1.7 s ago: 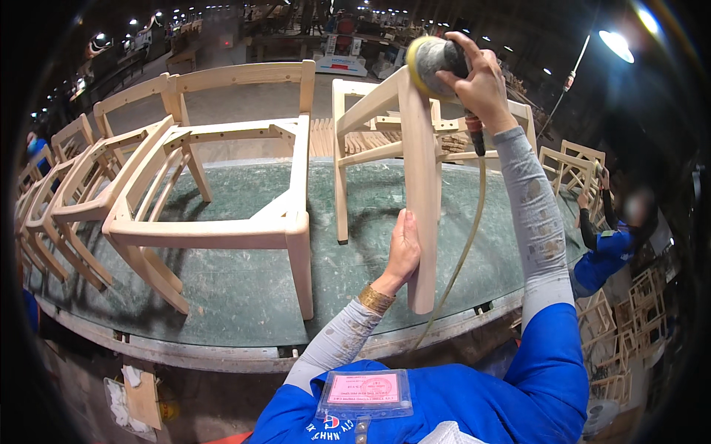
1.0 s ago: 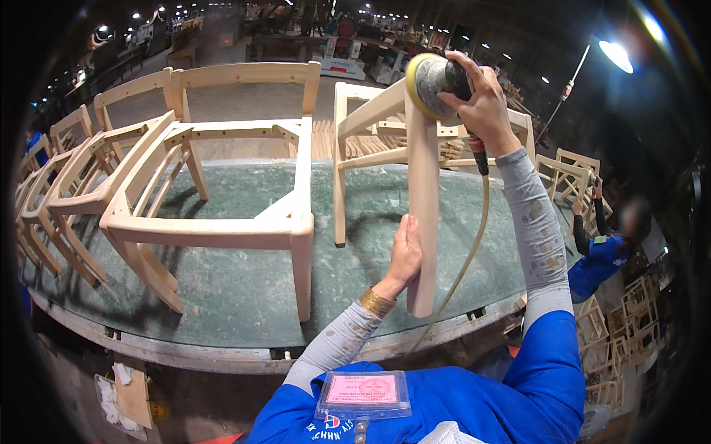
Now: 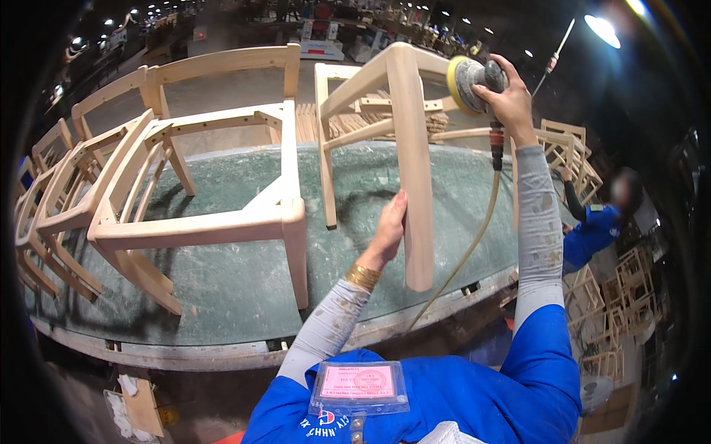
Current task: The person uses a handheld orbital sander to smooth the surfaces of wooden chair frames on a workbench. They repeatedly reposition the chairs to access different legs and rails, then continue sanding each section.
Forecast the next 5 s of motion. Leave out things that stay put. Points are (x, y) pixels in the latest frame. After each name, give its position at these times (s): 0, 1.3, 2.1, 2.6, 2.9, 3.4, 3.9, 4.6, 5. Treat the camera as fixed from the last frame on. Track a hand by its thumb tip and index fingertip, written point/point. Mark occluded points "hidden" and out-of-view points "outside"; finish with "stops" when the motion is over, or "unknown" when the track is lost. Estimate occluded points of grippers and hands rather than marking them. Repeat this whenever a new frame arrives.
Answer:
orbital sander with yellow pad: (475, 84) (408, 324) (401, 273) (403, 276) (402, 276) (362, 283) (338, 286) stops
light wooden chair frame: (411, 131) (416, 128) (444, 124) (447, 122) (450, 126) (430, 129) (427, 138) (435, 163) (453, 167)
left hand: (402, 192)/(417, 188) (401, 177)/(418, 180) (438, 204)/(441, 203) (437, 192)/(441, 193) (439, 197)/(442, 200) (432, 200)/(438, 201) (434, 224)/(442, 221) (446, 297)/(433, 267) (457, 278)/(448, 248)
right hand: (474, 87)/(490, 56) (412, 333)/(420, 302) (389, 299)/(380, 287) (394, 305)/(384, 289) (393, 302)/(387, 288) (368, 313)/(358, 297) (337, 305)/(342, 281) (532, 221)/(545, 218) (529, 226)/(532, 223)

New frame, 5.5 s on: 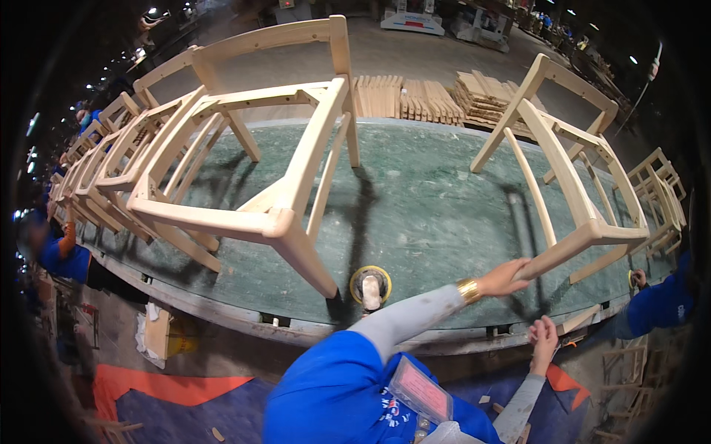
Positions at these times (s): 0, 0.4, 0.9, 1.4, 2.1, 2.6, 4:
orbital sander with yellow pad: (371, 287) (371, 287) (371, 287) (371, 287) (372, 286) (372, 281) (458, 260)
light wooden chair frame: (250, 161) (250, 161) (256, 182) (278, 188) (298, 113) (309, 112) (299, 114)
left hand: (526, 286)/(527, 262) (309, 292)/(303, 280) (310, 318)/(299, 293) (181, 323)/(198, 281) (159, 108)/(169, 123) (148, 123)/(162, 132) (150, 145)/(165, 144)
right hand: (541, 322)/(543, 316) (390, 286)/(399, 270) (380, 167)/(358, 171) (412, 216)/(395, 205) (360, 291)/(386, 270) (367, 280)/(374, 261) (437, 275)/(431, 261)

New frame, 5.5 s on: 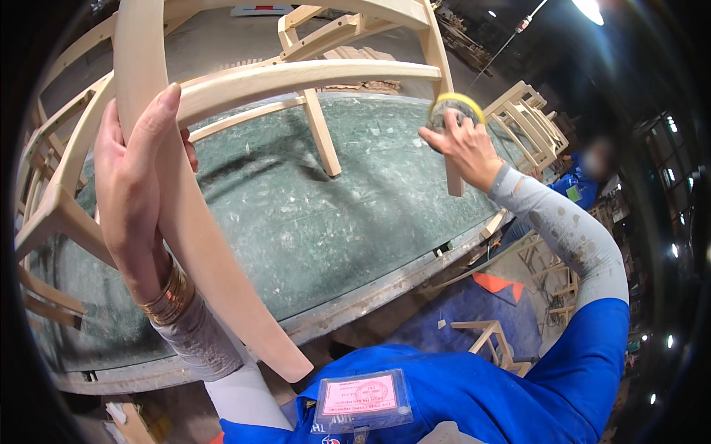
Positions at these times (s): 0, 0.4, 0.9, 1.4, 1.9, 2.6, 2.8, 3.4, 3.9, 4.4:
orbital sander with yellow pad: (455, 119) (451, 113) (472, 141) (486, 52) (502, 55) (446, 215) (408, 231) (400, 231) (404, 230) (398, 200)
light wooden chair frame: (283, 80) (306, 77) (336, 78) (329, 73) (300, 84) (346, 86) (320, 91) (333, 80) (301, 79) (260, 107)
left hand: (179, 87)/(172, 92) (184, 99)/(170, 100) (176, 123)/(162, 109) (192, 138)/(171, 126) (200, 125)/(183, 112) (175, 162)/(162, 152) (185, 235)/(176, 226) (162, 222)/(183, 217) (137, 204)/(179, 188) (287, 295)/(235, 239)
right hand: (451, 143)/(431, 134) (440, 137)/(427, 129) (475, 164)/(472, 124) (474, 66)/(449, 46) (494, 66)/(469, 46) (442, 214)/(457, 196) (407, 233)/(417, 215) (400, 231)/(411, 208) (399, 228)/(412, 207) (399, 220)/(429, 165)

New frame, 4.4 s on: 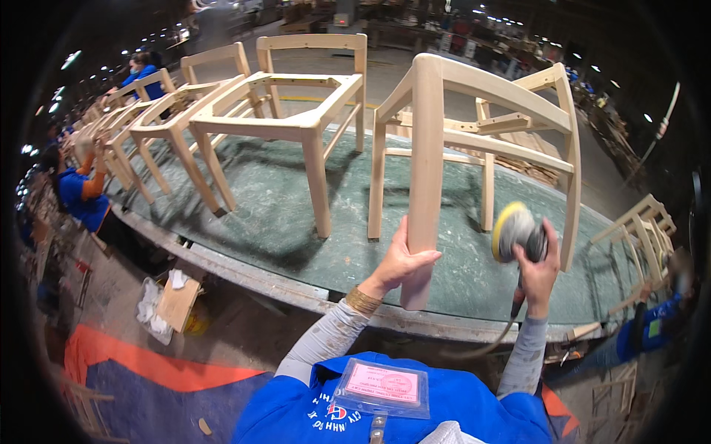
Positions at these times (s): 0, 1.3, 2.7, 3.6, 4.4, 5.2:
orbital sander with yellow pad: (520, 235) (468, 87) (411, 104) (450, 161) (463, 133) (405, 61)
light wooden chair frame: (467, 150) (448, 151) (442, 153) (452, 145) (447, 151) (440, 149)
left hand: (437, 254)/(424, 211) (453, 262)/(445, 225) (452, 253)/(443, 212) (450, 265)/(438, 231) (450, 267)/(442, 228) (452, 268)/(445, 228)
right hand: (517, 250)/(544, 219) (472, 98)/(477, 52) (429, 128)/(398, 80) (459, 188)/(456, 140) (477, 160)/(469, 102) (412, 57)/(378, 41)

